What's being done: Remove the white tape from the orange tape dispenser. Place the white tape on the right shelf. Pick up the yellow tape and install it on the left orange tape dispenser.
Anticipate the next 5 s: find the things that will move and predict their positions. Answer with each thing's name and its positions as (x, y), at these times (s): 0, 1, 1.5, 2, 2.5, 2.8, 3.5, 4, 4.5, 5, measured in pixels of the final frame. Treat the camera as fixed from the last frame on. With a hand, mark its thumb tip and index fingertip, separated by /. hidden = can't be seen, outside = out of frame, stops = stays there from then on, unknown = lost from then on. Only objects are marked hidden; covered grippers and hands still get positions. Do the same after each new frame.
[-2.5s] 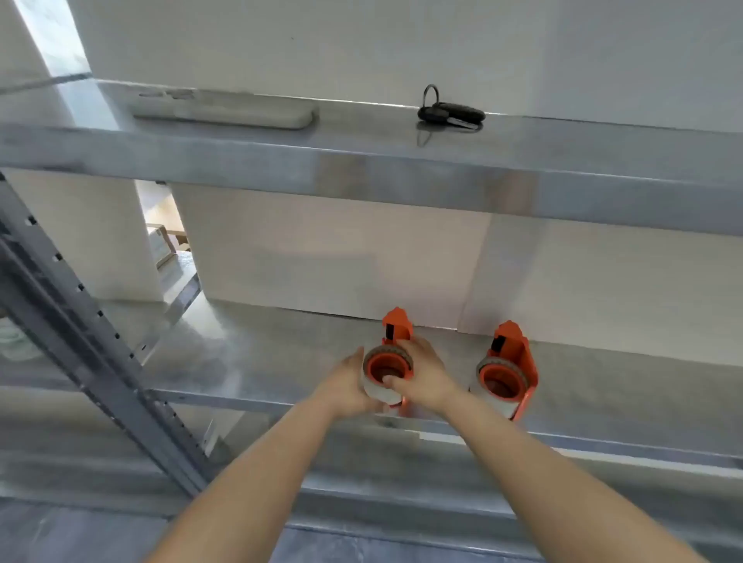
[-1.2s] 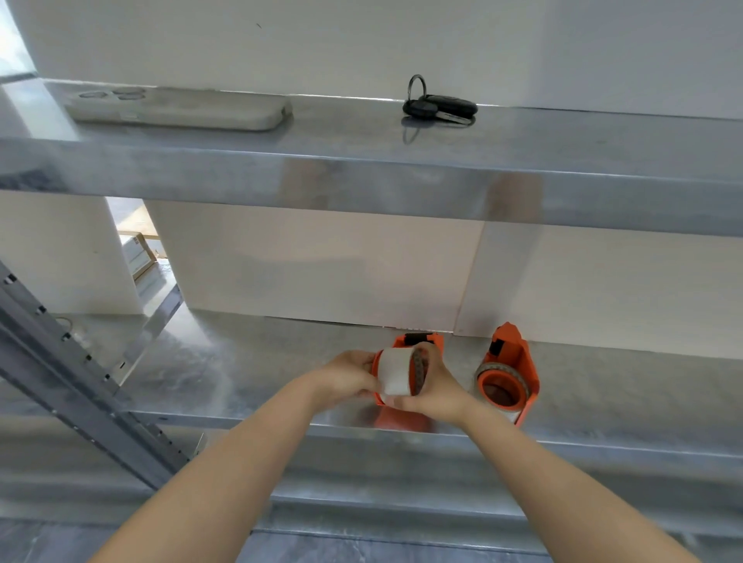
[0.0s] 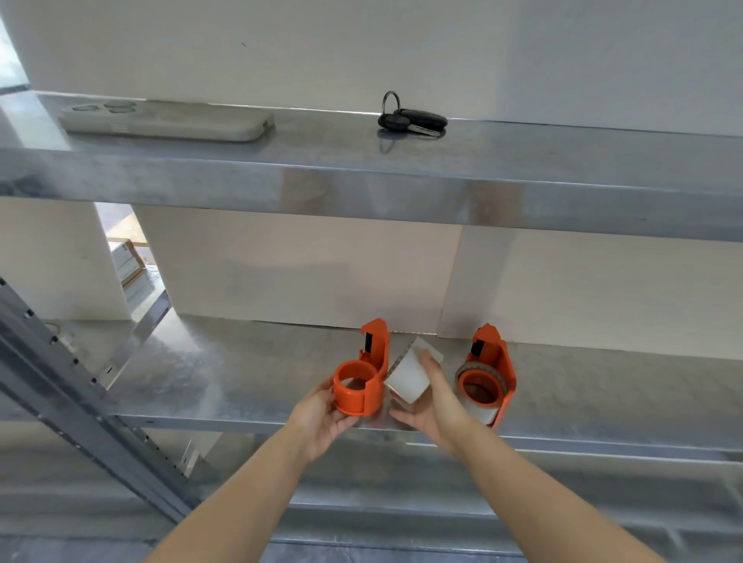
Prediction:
orange tape dispenser: (365, 373) (374, 357) stops
thin white tape roll: (412, 370) (488, 337) outside outside outside outside outside outside outside hidden
yellow tape roll: hidden outside outside outside outside outside outside outside outside (540, 461)
left hand: (339, 392)/(344, 375) (420, 330)/(391, 282) outside outside outside outside outside outside outside (521, 461)/(542, 480)
right hand: (415, 353)/(400, 362) (461, 336)/(488, 310) outside outside outside outside outside outside outside (554, 510)/(541, 481)

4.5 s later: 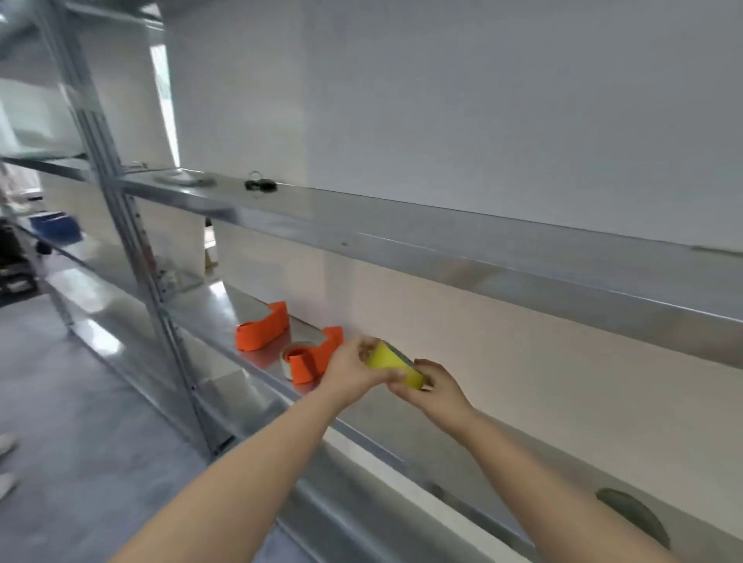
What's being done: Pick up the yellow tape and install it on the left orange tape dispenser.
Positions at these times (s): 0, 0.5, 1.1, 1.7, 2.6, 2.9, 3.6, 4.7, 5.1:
orange tape dispenser: (262, 330) (262, 330) (262, 330) (262, 330) (237, 302) (234, 293) (208, 268) (205, 255) (186, 250)
yellow tape roll: (396, 366) (195, 327) (206, 315) (234, 314) (248, 307) (243, 307) (242, 284) (230, 269) (213, 265)
left hand: (404, 377)/(381, 346) (178, 312)/(168, 312) (205, 297)/(191, 294) (223, 308)/(222, 304) (239, 293)/(236, 291) (238, 296)/(232, 295) (241, 270)/(236, 271) (232, 275)/(246, 277) (212, 278)/(227, 275)
right hand: (388, 387)/(402, 395) (182, 343)/(204, 347) (189, 321)/(214, 332) (220, 322)/(239, 310) (263, 314)/(264, 313) (262, 306)/(264, 304) (261, 292)/(250, 289) (250, 263)/(266, 258) (236, 253)/(237, 257)

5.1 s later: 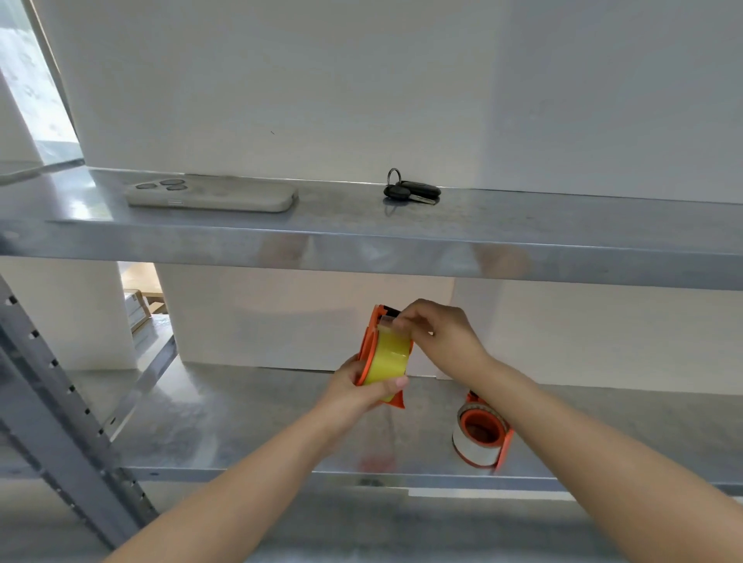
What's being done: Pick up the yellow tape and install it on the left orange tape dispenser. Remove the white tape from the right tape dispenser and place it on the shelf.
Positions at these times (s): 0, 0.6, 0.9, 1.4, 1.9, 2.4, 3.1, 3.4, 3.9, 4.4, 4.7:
orange tape dispenser: (383, 351) (404, 381) (389, 369) (375, 352) (390, 402) (391, 409) (391, 407) (401, 403) stops
yellow tape roll: (387, 355) (395, 388) (368, 377) (347, 362) (375, 422) (382, 432) (382, 428) stops
left hand: (408, 379)/(399, 361) (400, 449)/(408, 406) (375, 409)/(385, 378) (342, 364)/(365, 362) (366, 418)/(360, 410) (393, 454)/(370, 421) (391, 451)/(377, 423) (403, 415)/(383, 374) (493, 451)/(496, 422) (497, 461)/(475, 416) (494, 448)/(473, 404)
right hand: (399, 318)/(396, 325) (437, 281)/(432, 292) (419, 321)/(417, 326) (417, 331)/(390, 338) (399, 389)/(390, 389) (405, 395)/(396, 394) (397, 384)/(388, 390) (428, 376)/(430, 371) (517, 414)/(530, 403) (492, 422)/(487, 409) (491, 419)/(488, 409)

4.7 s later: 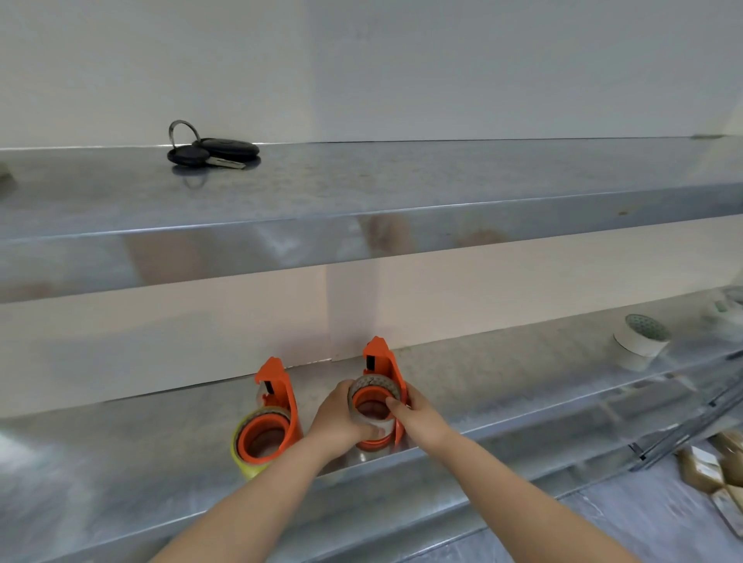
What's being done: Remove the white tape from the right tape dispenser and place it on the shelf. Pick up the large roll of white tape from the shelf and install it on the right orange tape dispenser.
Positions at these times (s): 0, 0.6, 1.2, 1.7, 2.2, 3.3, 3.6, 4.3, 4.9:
thin white tape roll: (374, 405) (371, 400) (363, 355) (560, 349) outside (725, 316) (717, 315) stops
left hand: (387, 429)/(365, 385) (387, 423)/(361, 380) (382, 387)/(354, 339) (557, 386)/(535, 328) outside (714, 337)/(667, 309) (713, 335)/(660, 308) outside/(737, 286) outside
right hand: (385, 397)/(383, 384) (395, 388)/(385, 383) (367, 371)/(381, 336) (529, 376)/(546, 336) outside (717, 333)/(702, 311) (709, 333)/(690, 313) outside outside

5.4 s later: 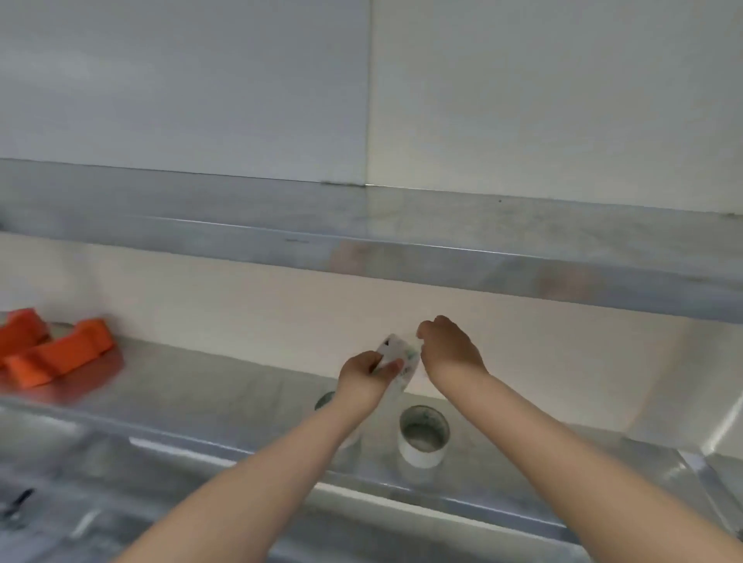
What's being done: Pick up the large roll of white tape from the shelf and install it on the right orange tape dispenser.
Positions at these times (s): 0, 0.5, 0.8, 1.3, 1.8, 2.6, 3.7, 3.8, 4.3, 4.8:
orange tape dispenser: (63, 354) (63, 354) (63, 354) (63, 354) (63, 354) (50, 358) (48, 318) (52, 324) (34, 324) (44, 317)
large white printed tape roll: (397, 359) (71, 408) outside outside outside (9, 335) (32, 318) (29, 322) (4, 323) outside
left hand: (398, 360)/(388, 376) (61, 398)/(70, 420) outside outside outside outside outside/(20, 306) outside/(23, 303) outside outside
right hand: (435, 346)/(426, 335) (39, 407)/(41, 376) outside outside outside outside/(40, 347) outside/(5, 319) outside/(18, 325) outside outside

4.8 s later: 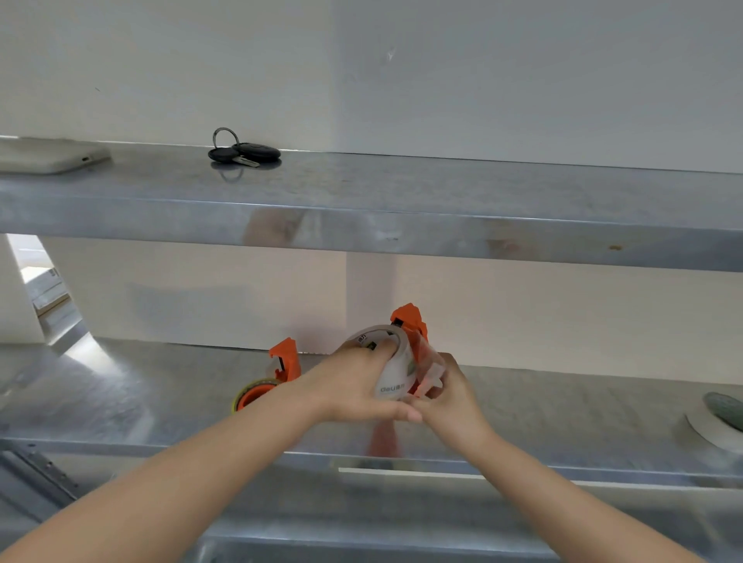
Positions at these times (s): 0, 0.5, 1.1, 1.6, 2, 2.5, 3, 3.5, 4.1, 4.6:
orange tape dispenser: (410, 352) (407, 363) (408, 362) (381, 357) (394, 373) (394, 383) (406, 406) (387, 368) (397, 368) (399, 370)
large white printed tape roll: (384, 362) (375, 363) (379, 370) (375, 393) (375, 415) (375, 422) (372, 445) (374, 399) (369, 386) (366, 393)
left hand: (421, 416)/(398, 359) (378, 416)/(384, 353) (413, 410)/(391, 327) (354, 333)/(399, 360) (376, 405)/(401, 391) (394, 427)/(401, 397) (383, 449)/(405, 426) (392, 406)/(366, 368) (366, 387)/(381, 374) (377, 402)/(380, 371)
right hand: (398, 393)/(409, 361) (424, 388)/(426, 364) (436, 382)/(435, 361) (413, 384)/(410, 367) (416, 356)/(420, 356) (400, 303)/(400, 308) (390, 319)/(395, 327) (384, 294)/(390, 280) (391, 270)/(385, 253) (393, 281)/(400, 278)

